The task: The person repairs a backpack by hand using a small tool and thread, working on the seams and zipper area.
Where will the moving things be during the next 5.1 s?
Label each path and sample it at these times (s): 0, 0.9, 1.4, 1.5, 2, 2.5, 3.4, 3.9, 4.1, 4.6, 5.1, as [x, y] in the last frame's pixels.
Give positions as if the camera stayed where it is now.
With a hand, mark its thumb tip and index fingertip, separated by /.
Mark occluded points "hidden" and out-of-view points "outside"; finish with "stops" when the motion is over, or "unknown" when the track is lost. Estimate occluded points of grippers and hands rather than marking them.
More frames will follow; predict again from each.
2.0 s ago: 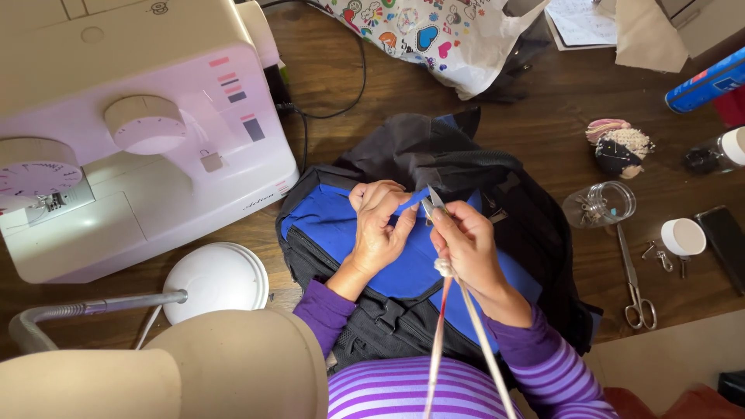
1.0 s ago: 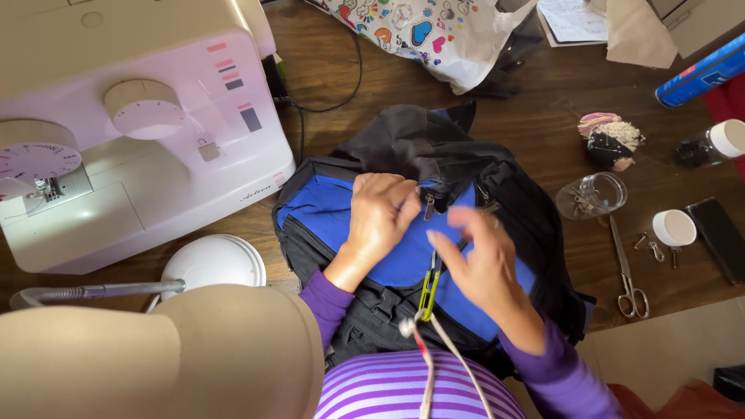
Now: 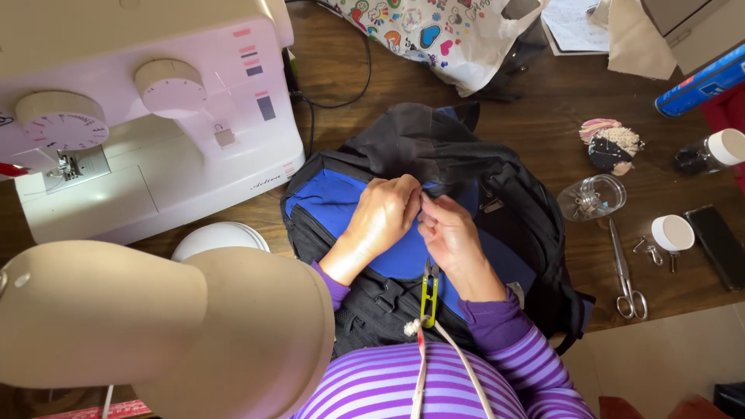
left hand: [418, 191]/[413, 196] [417, 185]/[415, 179] [416, 160]/[405, 150] [416, 157]/[407, 148] [424, 176]/[395, 129] [442, 177]/[413, 142] [414, 151]/[418, 146] [421, 150]/[417, 150] [425, 171]/[408, 131] [409, 149]/[409, 144] [415, 160]/[401, 131]
right hand: [421, 196]/[431, 204] [422, 215]/[439, 200] [433, 181]/[425, 188] [440, 169]/[428, 178] [410, 146]/[408, 147] [414, 76]/[411, 82] [421, 162]/[420, 151] [425, 151]/[423, 150] [428, 146]/[425, 139] [425, 147]/[420, 153] [437, 129]/[441, 126]

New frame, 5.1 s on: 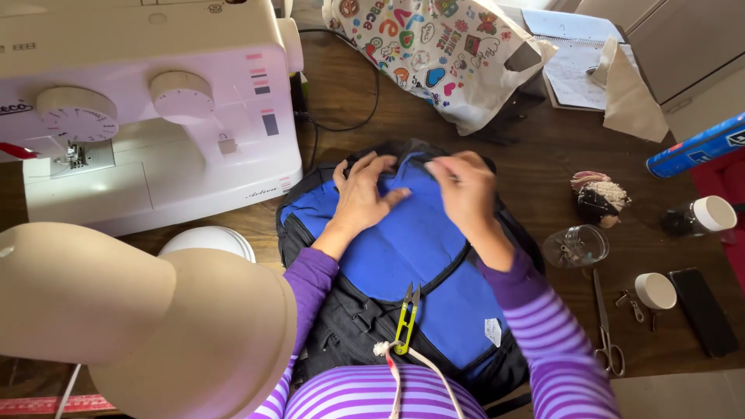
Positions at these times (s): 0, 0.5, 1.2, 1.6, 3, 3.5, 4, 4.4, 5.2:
left hand: [404, 193]/[394, 163] [414, 152]/[412, 146] [415, 140]/[415, 140] [417, 146]/[418, 145] [416, 130]/[403, 122] unknown
right hand: [428, 166]/[433, 164] [424, 160]/[432, 159] [418, 157]/[424, 153] [418, 151]/[424, 152] [454, 220]/[466, 207] [505, 291]/[498, 279] [504, 346]/[507, 333] [474, 260]/[484, 234] [511, 237]/[508, 237]

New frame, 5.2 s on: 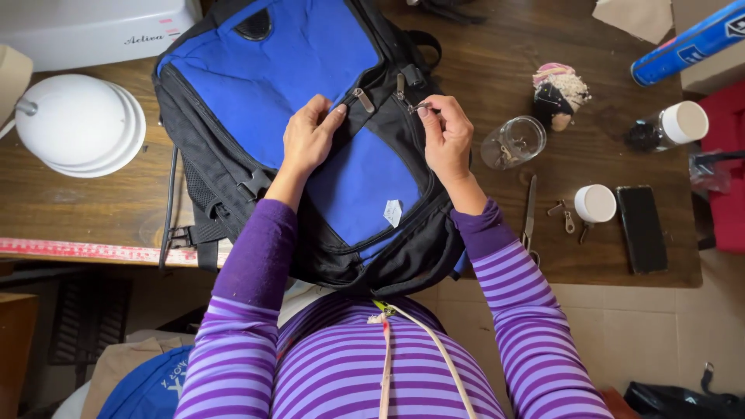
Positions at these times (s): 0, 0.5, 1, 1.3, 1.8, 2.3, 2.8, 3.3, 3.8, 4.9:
blue and black backpack: [314, 140] [317, 151] [323, 169] [328, 175] [314, 163] [301, 138] [300, 137] [288, 136] [305, 135] [330, 130]
left hand: [343, 108]/[335, 115] [368, 279]/[359, 239] [298, 278]/[294, 267] [310, 267]/[308, 233] [360, 176]/[335, 157] [246, 174]/[253, 149] [228, 213]/[222, 190] [232, 201]/[245, 196] [246, 192]/[245, 186] [254, 218]/[274, 178]
right hand: [423, 104]/[421, 105] [461, 192]/[471, 209] [454, 220]/[444, 221] [441, 250]/[426, 248] [320, 264]/[341, 227] [372, 146]/[367, 163] [256, 200]/[262, 191] [273, 176]/[275, 172] [266, 192]/[270, 190] [291, 85]/[306, 79]

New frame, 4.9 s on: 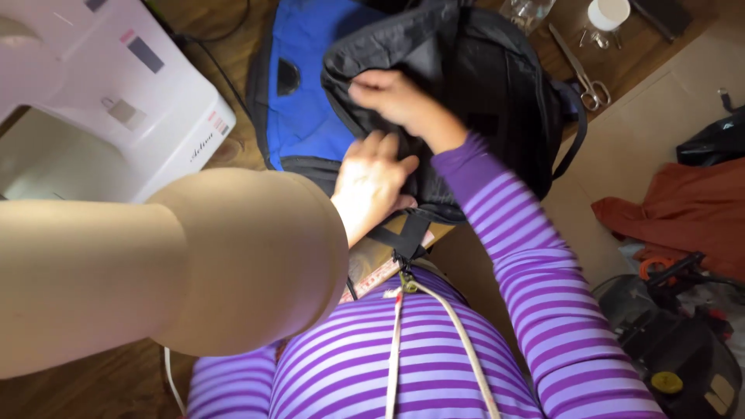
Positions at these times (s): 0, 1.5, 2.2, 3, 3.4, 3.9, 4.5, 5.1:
blue and black backpack: [413, 99] [404, 114] [399, 112] [395, 109] stops
left hand: [411, 210]/[409, 166] [396, 185]/[395, 183] stops
right hand: [351, 90]/[348, 79] [419, 191]/[422, 175] [412, 188]/[414, 183] [396, 191]/[402, 185] [397, 193]/[410, 182] [402, 192]/[410, 181] [401, 189]/[414, 193] [396, 189]/[412, 192]

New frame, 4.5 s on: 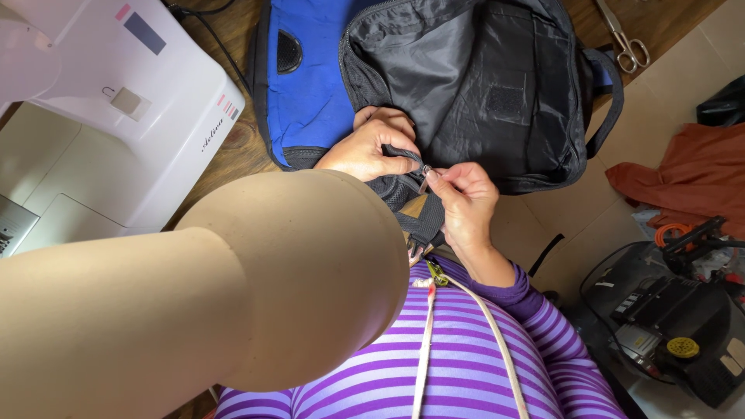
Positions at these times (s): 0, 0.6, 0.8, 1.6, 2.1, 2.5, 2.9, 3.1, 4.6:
blue and black backpack: [419, 88] [418, 87] [419, 87] [414, 87] [416, 89] [417, 87] [426, 89] [425, 89] [423, 103]
small metal zipper slider: [426, 172] [424, 174] [424, 172] [428, 180] [443, 188] [431, 187] [445, 177] hidden [437, 183]
left hand: [419, 167]/[420, 162] [419, 167]/[420, 162] [418, 169]/[419, 163] [417, 167]/[419, 162] [419, 167]/[421, 159] [418, 170]/[422, 161] [435, 183]/[434, 176] [439, 185]/[438, 181] [429, 177]/[430, 171]
right hand: [426, 172]/[440, 176] [421, 174]/[438, 176] [422, 171]/[441, 180] [421, 177]/[425, 166] [431, 193]/[438, 182] [422, 195]/[430, 180] [448, 178]/[448, 169] [453, 181]/[447, 173] [441, 188]/[439, 182]

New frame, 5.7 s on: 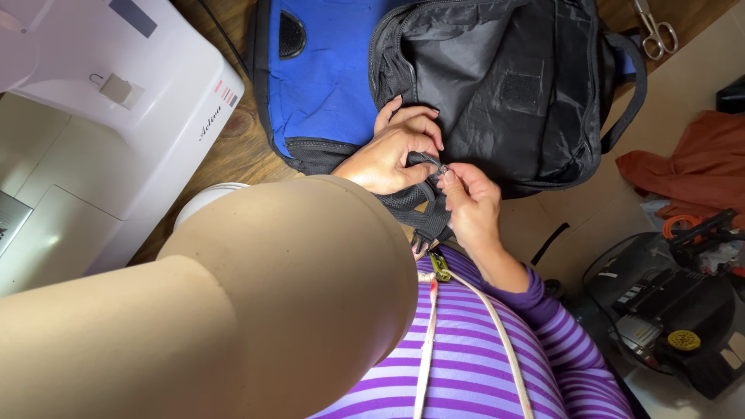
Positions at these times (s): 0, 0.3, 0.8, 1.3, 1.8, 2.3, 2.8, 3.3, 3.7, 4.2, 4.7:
blue and black backpack: [428, 88] [428, 89] [426, 88] [424, 85] [426, 84] [422, 81] [423, 81] [421, 83] [422, 84] [423, 85] [440, 98]
left hand: [434, 171]/[437, 167] [436, 172]/[436, 166] [436, 172]/[433, 167] [437, 172]/[436, 166] [436, 173]/[436, 164] [434, 174]/[435, 164] [437, 161]/[437, 159] [436, 159]/[435, 162] [440, 159]/[435, 162] [441, 157]/[434, 164] [453, 198]/[460, 199]
right hand: [449, 172]/[441, 174] [445, 175]/[435, 187] [447, 169]/[437, 180] [443, 166]/[443, 175] [444, 173]/[442, 166] [438, 160]/[433, 164] [452, 162]/[448, 163] [447, 163]/[448, 169] [448, 164]/[449, 167] [453, 159]/[454, 164] [456, 175]/[457, 176]

